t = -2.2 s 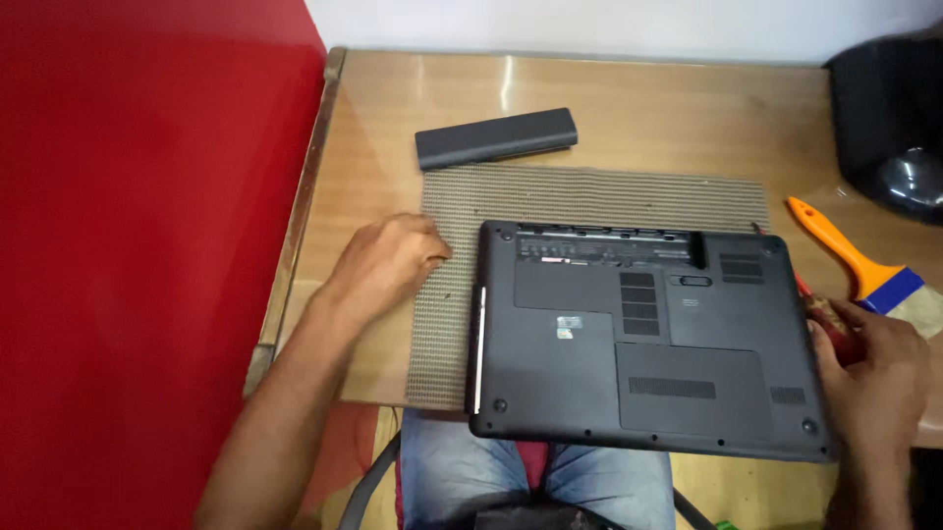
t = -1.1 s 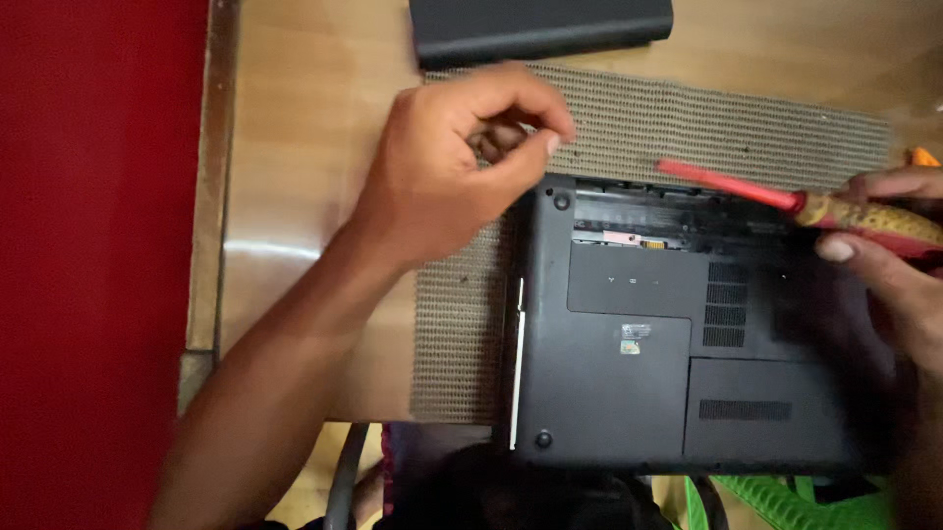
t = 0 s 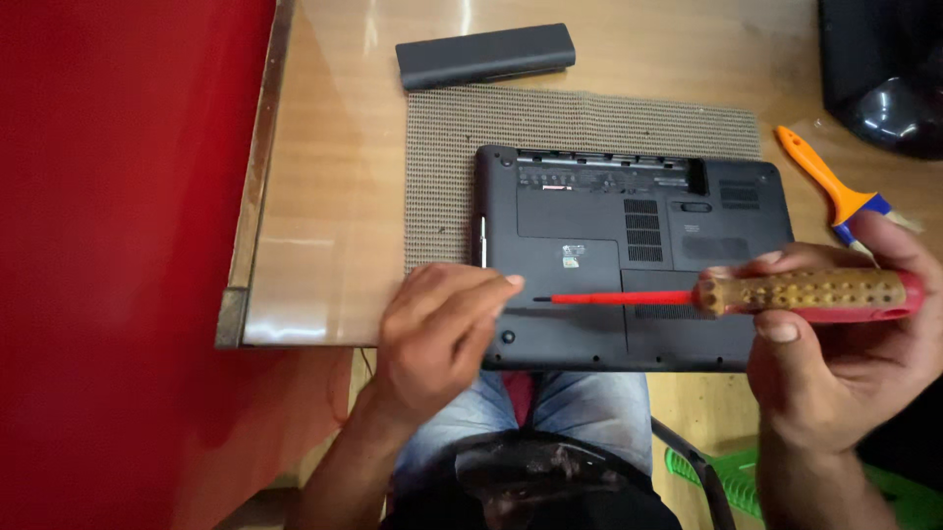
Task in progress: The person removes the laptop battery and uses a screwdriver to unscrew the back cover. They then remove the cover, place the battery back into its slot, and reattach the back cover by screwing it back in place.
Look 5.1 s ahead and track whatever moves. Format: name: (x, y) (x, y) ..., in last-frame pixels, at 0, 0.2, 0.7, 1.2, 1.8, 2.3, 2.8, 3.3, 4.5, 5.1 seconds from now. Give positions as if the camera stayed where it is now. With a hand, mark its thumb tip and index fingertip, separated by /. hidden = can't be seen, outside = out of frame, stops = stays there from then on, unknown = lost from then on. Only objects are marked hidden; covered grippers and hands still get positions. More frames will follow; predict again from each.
red and yellow screwdriver: (737, 294) (727, 301) (719, 317) (725, 322) (718, 327) (695, 339) (642, 333) (530, 342) hidden hidden
left hand: (490, 297)/(515, 281) (473, 301)/(488, 297) (490, 352)/(494, 363) (471, 356)/(472, 355) (500, 351)/(502, 348) (499, 353)/(502, 343) (496, 357)/(493, 347) (498, 372)/(490, 352) (487, 368)/(484, 340) (479, 367)/(479, 374)
right hand: (777, 310)/(866, 229) (768, 313)/(839, 249) (761, 323)/(818, 278) (771, 334)/(820, 282) (758, 340)/(809, 290) (725, 354)/(781, 294) (659, 357)/(709, 262) (596, 381)/(554, 293) (519, 367)/(552, 386) (526, 411)/(551, 419)

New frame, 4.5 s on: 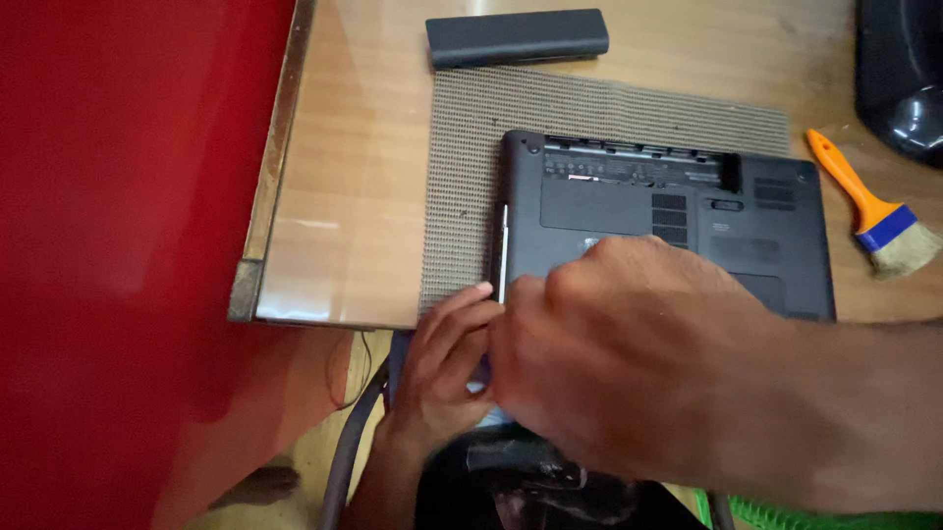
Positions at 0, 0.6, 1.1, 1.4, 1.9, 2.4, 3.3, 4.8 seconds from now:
left hand: (508, 354)/(507, 325) (506, 351)/(503, 358) (505, 350)/(489, 309) (488, 348)/(492, 323) (492, 347)/(494, 317) (515, 369)/(514, 340) (527, 357)/(533, 352) (535, 367)/(495, 280)
right hand: (551, 352)/(584, 373) (558, 396)/(583, 406) (585, 350)/(557, 348) (550, 377)/(529, 378) (544, 380)/(555, 386) (583, 400)/(539, 404) (568, 379)/(573, 392) (584, 349)/(563, 347)

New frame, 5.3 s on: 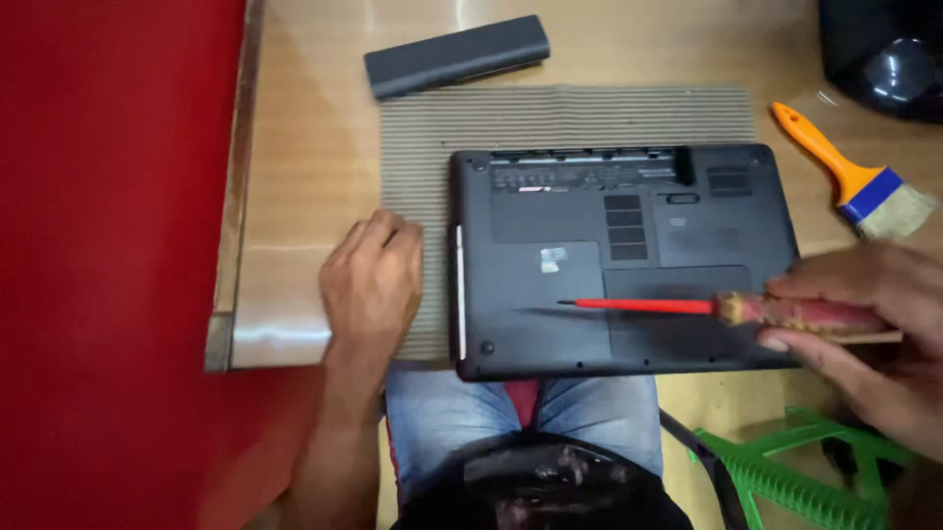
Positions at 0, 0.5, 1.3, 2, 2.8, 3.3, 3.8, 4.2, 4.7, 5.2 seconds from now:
red and yellow screwdriver: (737, 309) (742, 315) (793, 431) (763, 454) (741, 441) (769, 466) (705, 457) (784, 458) (767, 366) (842, 378)
left hand: (410, 234)/(413, 249) (417, 251)/(430, 248) (582, 441)/(587, 421) (575, 424)/(578, 413) (595, 408)/(593, 404) (615, 412)/(621, 411) (578, 385)/(584, 398) (589, 356)/(584, 352) (611, 353)/(605, 367) (672, 348)/(671, 338)
right hand: (767, 351)/(777, 278) (759, 343)/(783, 301) (847, 447)/(887, 399) (845, 472)/(880, 412) (801, 458)/(837, 408) outside/(932, 456) (840, 469)/(828, 447) (848, 420)/(797, 458) (825, 358)/(861, 320) (926, 379)/outside

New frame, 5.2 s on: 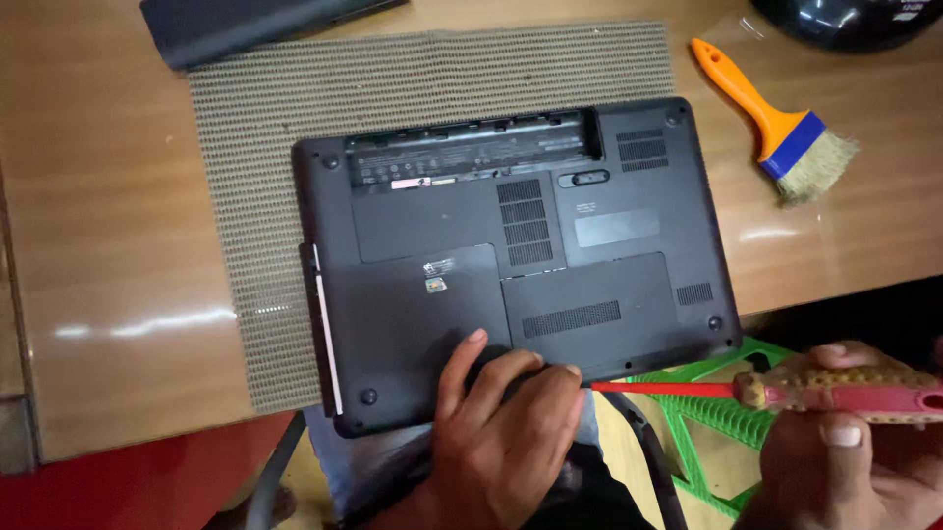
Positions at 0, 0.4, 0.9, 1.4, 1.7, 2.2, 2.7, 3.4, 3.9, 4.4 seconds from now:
red and yellow screwdriver: (759, 392) (746, 403) (700, 449) (657, 447) (631, 446) (590, 444) (577, 469) (583, 455) (579, 458) hidden
left hand: (574, 387)/(570, 382) (570, 387)/(568, 382) (593, 420)/(582, 387) (600, 419)/(612, 419) (593, 418)/(593, 439) (533, 376)/(550, 323) (533, 384)/(557, 335) stops
right hand: (846, 404)/(928, 343) (819, 405)/(800, 402) (691, 503)/(782, 447) (672, 522)/(656, 479) (638, 519)/(662, 496) (639, 509)/(667, 490) outside/(633, 494) (667, 506)/(655, 493) (574, 514)/(700, 469) (662, 515)/(650, 511)

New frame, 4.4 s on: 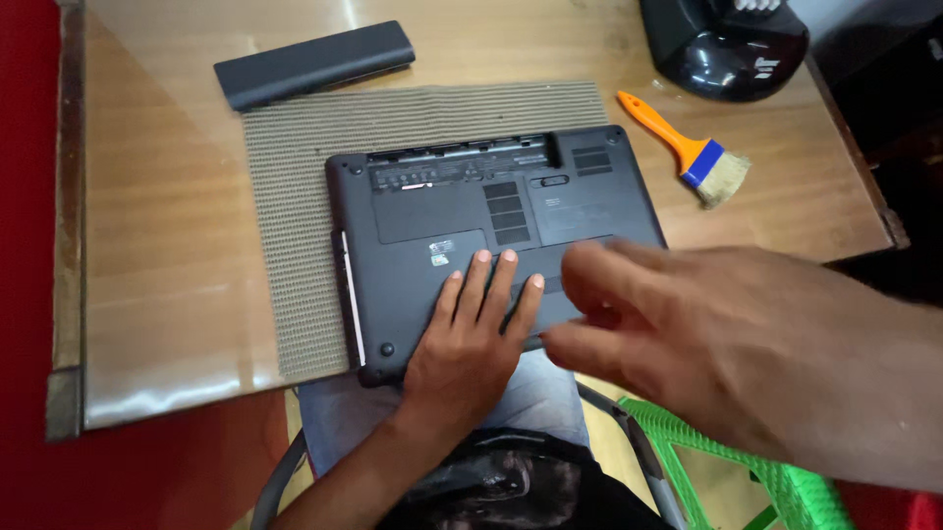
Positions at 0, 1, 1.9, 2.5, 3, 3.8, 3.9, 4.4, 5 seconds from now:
red and yellow screwdriver: hidden hidden (569, 327) (565, 322) (684, 292) (685, 286) (683, 289) (621, 325) (620, 344)
tiny black screw: (317, 150) (317, 150) (317, 150) (317, 150) hidden hidden hidden hidden (482, 335)
left hand: (522, 317)/(538, 281) (556, 339)/(563, 332) (556, 338)/(556, 333) (525, 313)/(557, 304) (280, 138)/(317, 111) (282, 155)/(279, 132) (256, 143)/(261, 135) (472, 300)/(480, 297) (470, 330)/(480, 328)
right hand: (626, 369)/(617, 363) (623, 355)/(611, 360) (570, 357)/(636, 311) (571, 343)/(616, 313) (712, 281)/(738, 242) (738, 258)/(728, 261) (733, 265)/(721, 265) (671, 323)/(675, 306) (669, 345)/(678, 331)

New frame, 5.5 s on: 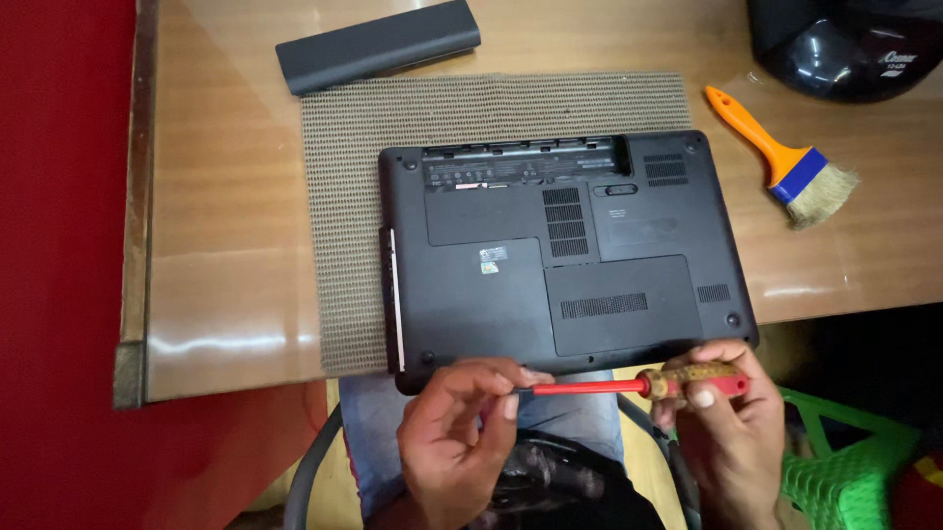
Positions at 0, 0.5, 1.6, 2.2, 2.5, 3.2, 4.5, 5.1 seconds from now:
red and yellow screwdriver: (645, 384) (681, 394) (693, 375) (694, 379) (700, 377) (669, 342) (596, 373) (591, 343)
tiny black screw: (517, 390) (525, 387) (532, 365) (525, 371) hidden hidden hidden hidden
left hand: (512, 398)/(506, 394) (521, 393)/(516, 396) (519, 376)/(523, 368) (512, 377)/(513, 371) (520, 380)/(524, 381) (532, 367)/(543, 334) (569, 397)/(561, 348) (532, 366)/(557, 342)
right hand: (695, 386)/(694, 360) (732, 421)/(765, 376) (744, 399)/(790, 356) (741, 400)/(788, 354) (743, 395)/(788, 349) (614, 376)/(651, 286) (540, 404)/(578, 337) (545, 460)/(535, 357)

